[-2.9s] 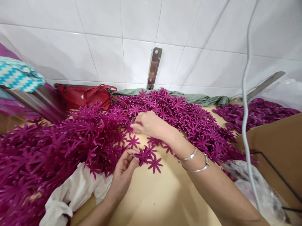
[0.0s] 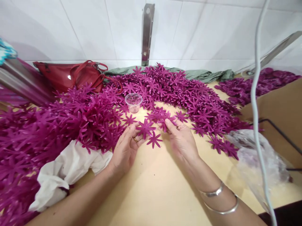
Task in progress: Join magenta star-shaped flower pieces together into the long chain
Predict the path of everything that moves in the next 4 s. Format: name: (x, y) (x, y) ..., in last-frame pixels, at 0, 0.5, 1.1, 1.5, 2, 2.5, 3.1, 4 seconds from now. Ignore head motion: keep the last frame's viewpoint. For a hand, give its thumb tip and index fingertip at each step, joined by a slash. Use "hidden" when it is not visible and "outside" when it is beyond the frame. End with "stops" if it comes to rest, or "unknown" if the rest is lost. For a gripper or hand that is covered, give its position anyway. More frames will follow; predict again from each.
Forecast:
stack of magenta flower pieces: (145, 128) (140, 127) (141, 127) (140, 125) (147, 130) (147, 130) (141, 128) (139, 126)
magenta star-shaped flower piece: (167, 123) (166, 127) (152, 131) (170, 123) hidden hidden hidden hidden
magenta star-shaped flower piece: hidden hidden hidden hidden hidden (157, 121) (164, 121) (161, 139)
left hand: (135, 125)/(139, 123) (131, 123)/(135, 122) (147, 133)/(135, 122) (146, 133)/(135, 120) (148, 136)/(148, 126) (145, 132)/(142, 128) (139, 130)/(135, 126) (137, 128)/(133, 124)
right hand: (164, 118)/(164, 119) (158, 123)/(164, 125) (148, 133)/(150, 127) (163, 121)/(164, 121) (149, 132)/(151, 130) (159, 124)/(159, 126) (161, 120)/(162, 119) (161, 122)/(162, 119)

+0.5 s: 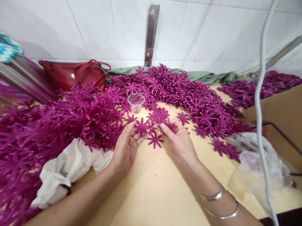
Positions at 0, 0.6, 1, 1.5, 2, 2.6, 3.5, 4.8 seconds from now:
stack of magenta flower pieces: (142, 127) (143, 127) (142, 126) (150, 130) (149, 130) (143, 128) (141, 126) (147, 129)
magenta star-shaped flower piece: (169, 127) (155, 131) (172, 124) hidden hidden hidden hidden hidden
magenta star-shaped flower piece: hidden hidden hidden hidden (160, 121) (166, 121) (164, 140) hidden
left hand: (133, 122)/(138, 122) (149, 133)/(138, 122) (148, 133)/(137, 120) (151, 136)/(150, 126) (148, 132)/(145, 129) (141, 130)/(138, 126) (139, 128)/(136, 124) (146, 131)/(142, 126)
right hand: (160, 124)/(166, 126) (150, 133)/(152, 128) (165, 122)/(166, 122) (152, 132)/(153, 131) (161, 125)/(161, 127) (164, 121)/(165, 120) (163, 123)/(165, 120) (169, 119)/(171, 121)

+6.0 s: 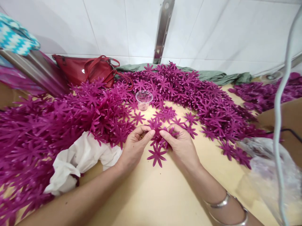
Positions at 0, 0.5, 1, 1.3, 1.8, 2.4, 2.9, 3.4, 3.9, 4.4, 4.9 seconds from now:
stack of magenta flower pieces: (156, 127) (152, 126) (157, 131) (153, 125) (158, 126) (149, 127) (150, 124) (156, 128) (156, 127) (147, 123) (149, 124)
magenta star-shaped flower piece: (169, 131) (173, 126) (169, 134) (173, 124) (167, 126) (168, 126) (163, 138) hidden hidden hidden hidden
left hand: (154, 130)/(152, 131) (151, 128)/(148, 128) (154, 131)/(154, 128) (148, 125)/(147, 126) (153, 129)/(155, 123) (144, 123)/(143, 124) (145, 128)/(151, 124) (158, 132)/(153, 121) (154, 129)/(152, 125) (143, 123)/(140, 117) (143, 125)/(141, 118)
right hand: (160, 129)/(166, 135) (169, 122)/(171, 121) (157, 131)/(165, 137) (171, 121)/(171, 123) (164, 126)/(165, 132) (169, 122)/(171, 128) (166, 124)/(168, 125) (159, 132)/(161, 131) (167, 127)/(168, 130) (182, 116)/(176, 119) (171, 121)/(174, 129)

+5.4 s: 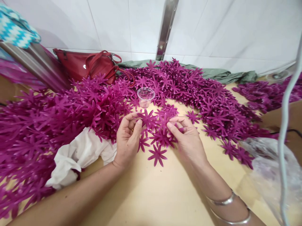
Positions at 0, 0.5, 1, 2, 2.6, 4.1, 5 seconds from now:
stack of magenta flower pieces: (148, 119) (152, 121) (158, 126) (151, 122) (150, 123) (158, 127) (157, 125)
magenta star-shaped flower piece: (166, 123) (162, 135) hidden hidden hidden hidden hidden
magenta star-shaped flower piece: hidden hidden hidden (180, 116) (177, 124) hidden hidden
left hand: (143, 119)/(140, 114) (148, 121)/(145, 115) (159, 131)/(155, 122) (147, 120)/(141, 124) (145, 120)/(141, 122) (154, 126)/(152, 129) (156, 126)/(156, 127)
right hand: (167, 123)/(172, 123) (163, 125)/(164, 122) (162, 128)/(161, 130) (188, 112)/(180, 113) (172, 120)/(177, 127) (168, 124)/(168, 127) (162, 129)/(158, 130)

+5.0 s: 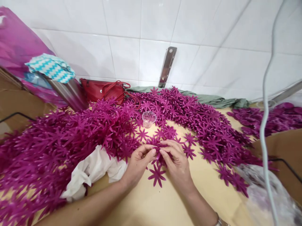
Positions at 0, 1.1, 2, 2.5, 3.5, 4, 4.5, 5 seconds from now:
stack of magenta flower pieces: (158, 148) (157, 149) (150, 144) (159, 148) (158, 148) (158, 149) (152, 145) (153, 146)
magenta star-shaped flower piece: hidden hidden (171, 142) (168, 148) hidden hidden hidden hidden
left hand: (157, 149)/(156, 149) (155, 149)/(152, 153) (145, 142)/(143, 144) (156, 150)/(155, 143) (156, 149)/(154, 149) (155, 149)/(154, 150) (149, 143)/(148, 147) (151, 143)/(149, 147)
right hand: (161, 151)/(158, 152) (163, 149)/(164, 149) (178, 139)/(174, 139) (163, 147)/(164, 145) (161, 150)/(160, 149) (161, 149)/(165, 157) (179, 140)/(177, 144) (167, 144)/(169, 145)

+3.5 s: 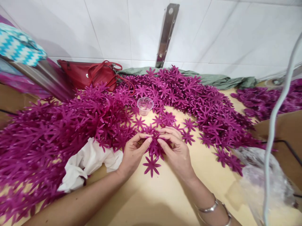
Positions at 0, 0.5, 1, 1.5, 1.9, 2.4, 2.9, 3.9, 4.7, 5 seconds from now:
stack of magenta flower pieces: (155, 137) (155, 138) (149, 134) (149, 135) (151, 135) (154, 138) (156, 138) (151, 134) (150, 134) (152, 139)
left hand: (153, 138)/(151, 138) (152, 139)/(151, 139) (145, 132)/(145, 136) (147, 133)/(145, 136) (147, 134)/(146, 137) (149, 136)/(149, 137) (153, 140)/(154, 136) (148, 134)/(144, 136) (148, 134)/(145, 127) (153, 140)/(148, 136)
right hand: (159, 139)/(157, 138) (158, 138)/(163, 146) (178, 128)/(175, 132) (165, 133)/(167, 133) (167, 132)/(167, 133) (163, 137)/(163, 127) (158, 139)/(159, 141) (168, 134)/(173, 140) (163, 135)/(166, 128) (154, 142)/(155, 139)

